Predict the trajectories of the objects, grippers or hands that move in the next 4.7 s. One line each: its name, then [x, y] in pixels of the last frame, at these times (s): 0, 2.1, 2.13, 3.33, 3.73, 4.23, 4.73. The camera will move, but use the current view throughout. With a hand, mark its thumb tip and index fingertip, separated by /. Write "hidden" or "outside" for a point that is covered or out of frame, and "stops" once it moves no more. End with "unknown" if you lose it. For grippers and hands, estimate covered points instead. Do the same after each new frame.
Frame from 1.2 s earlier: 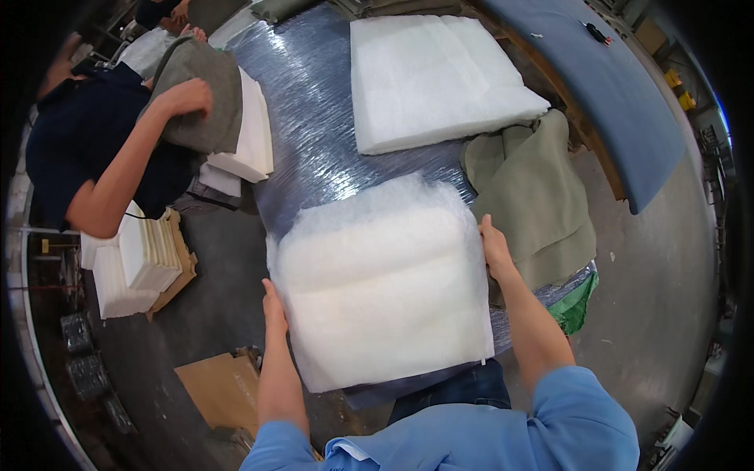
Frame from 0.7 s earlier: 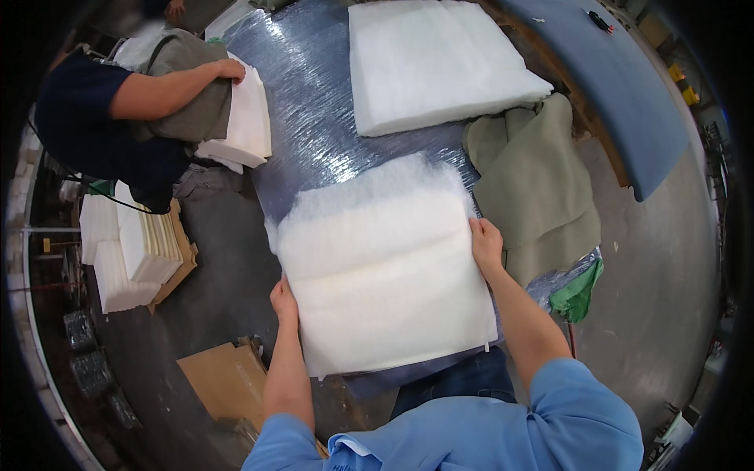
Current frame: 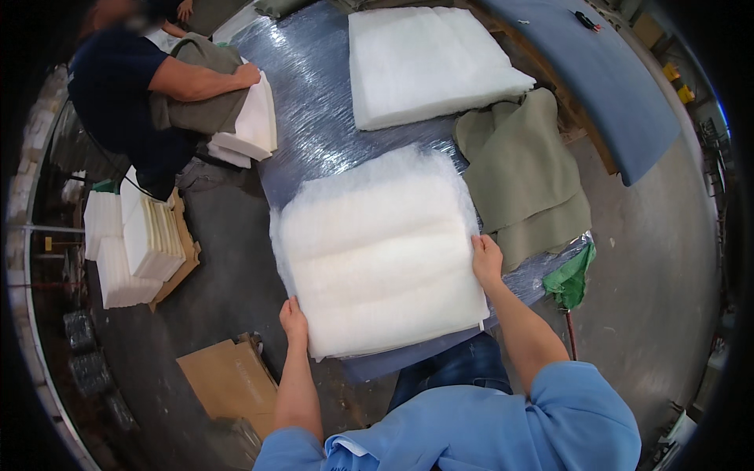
white foam cushion wrapped in batting: [379, 257] [387, 247] [389, 248] [397, 252] [392, 252] [399, 252] [400, 252]
left hand: [293, 292]/[301, 302] [468, 306]/[475, 273] [467, 308]/[475, 275] [464, 316]/[471, 278] unknown
right hand: [474, 233]/[475, 242] [479, 281]/[478, 284] [480, 282]/[479, 285] [478, 264]/[475, 269] [477, 292]/[479, 293] [473, 299]/[473, 289] [489, 273]/[480, 273]

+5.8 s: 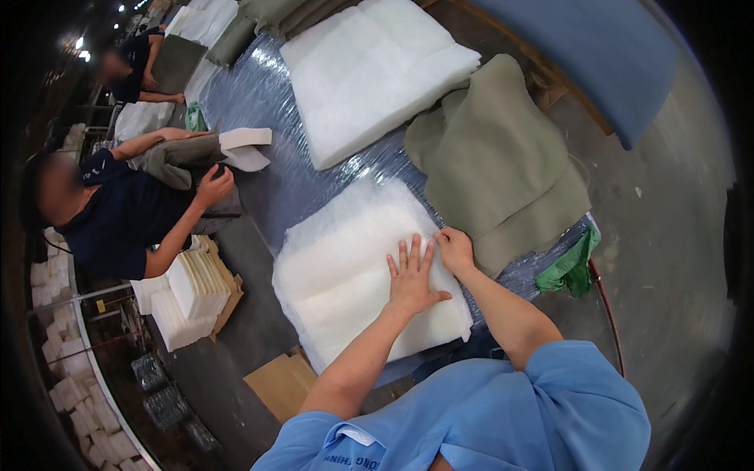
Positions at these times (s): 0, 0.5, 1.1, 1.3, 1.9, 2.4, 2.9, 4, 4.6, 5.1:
right hand: [435, 232]/[438, 237] [439, 263]/[441, 249] [430, 224]/[425, 224] [422, 219]/[417, 230] [437, 234]/[431, 248] [453, 274]/[454, 268] [452, 267]/[450, 269] [461, 284]/[456, 273] [458, 309]/[453, 293] [447, 320]/[455, 300]

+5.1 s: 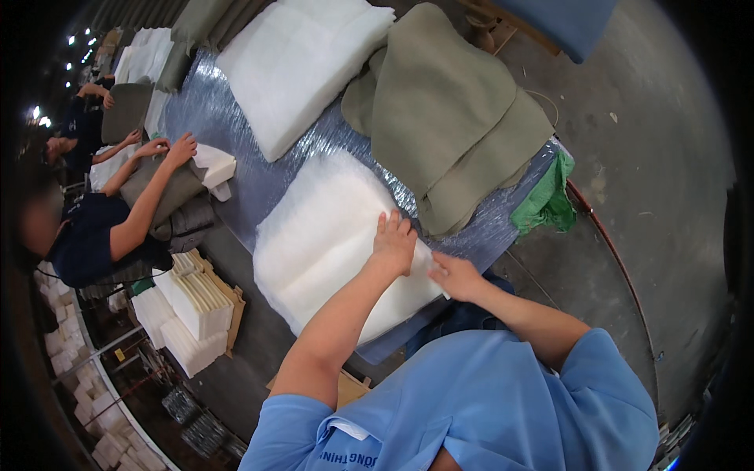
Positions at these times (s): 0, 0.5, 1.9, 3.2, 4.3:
white foam cushion wrapped in batting: [342, 247] [340, 251] [342, 256] [341, 260] [339, 264]
left hand: [404, 274]/[410, 231] [395, 196]/[383, 198] [285, 286]/[295, 290] [270, 292]/[295, 285] [300, 310]/[313, 311]
right hand: [428, 280]/[434, 259] [421, 285]/[430, 263] [409, 224]/[426, 205] stops

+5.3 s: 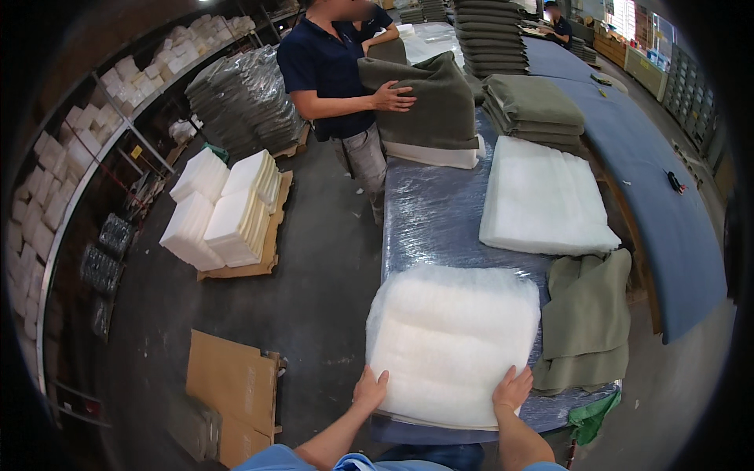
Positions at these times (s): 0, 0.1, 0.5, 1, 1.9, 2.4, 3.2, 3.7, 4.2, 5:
left hand: [380, 366]/[370, 365] [382, 363]/[372, 365] [368, 354]/[370, 368] [367, 377]/[367, 386] [369, 349]/[369, 357] [371, 347]/[371, 357] [373, 347]/[375, 358] [375, 346]/[377, 358] [362, 372]/[363, 376] [372, 355]/[375, 357]

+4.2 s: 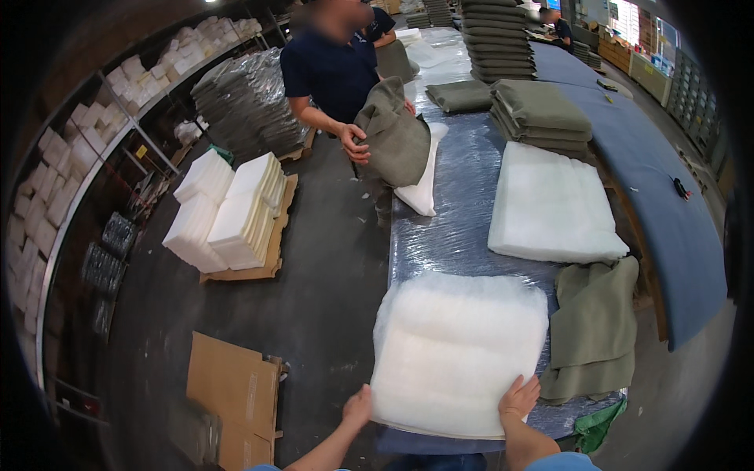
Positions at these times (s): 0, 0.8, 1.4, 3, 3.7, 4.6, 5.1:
left hand: [365, 381]/[365, 384] [375, 364]/[378, 365] [371, 313]/[377, 319] [366, 307]/[369, 320] [383, 288]/[386, 294] [379, 318]/[383, 332] [371, 362]/[373, 374]

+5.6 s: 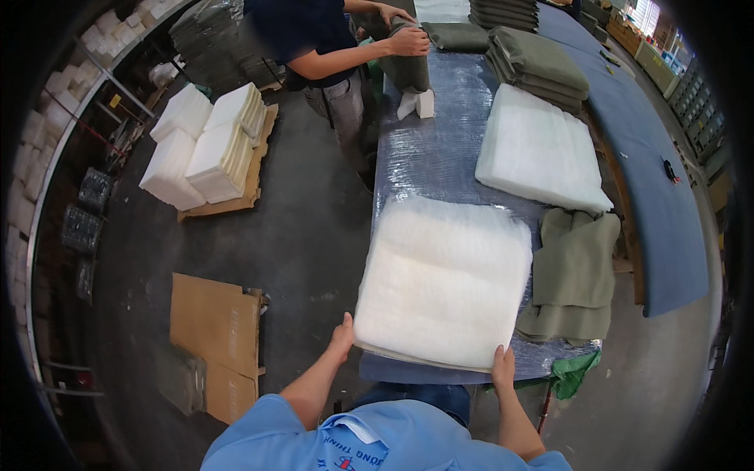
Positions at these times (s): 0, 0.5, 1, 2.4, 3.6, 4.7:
white foam cushion wrapped in batting: [443, 283] [446, 283] [445, 281] [458, 284] [458, 287] [472, 290]
left hand: [350, 308]/[357, 321] [366, 240]/[366, 247] [371, 225]/[379, 238] [356, 304]/[367, 314] [424, 242]/[425, 243] [469, 286]/[467, 286]
right hand: [506, 342]/[511, 338] [524, 304]/[517, 309] [520, 296]/[516, 300] [511, 346]/[507, 347] [497, 304]/[494, 311] [495, 326]/[498, 333]

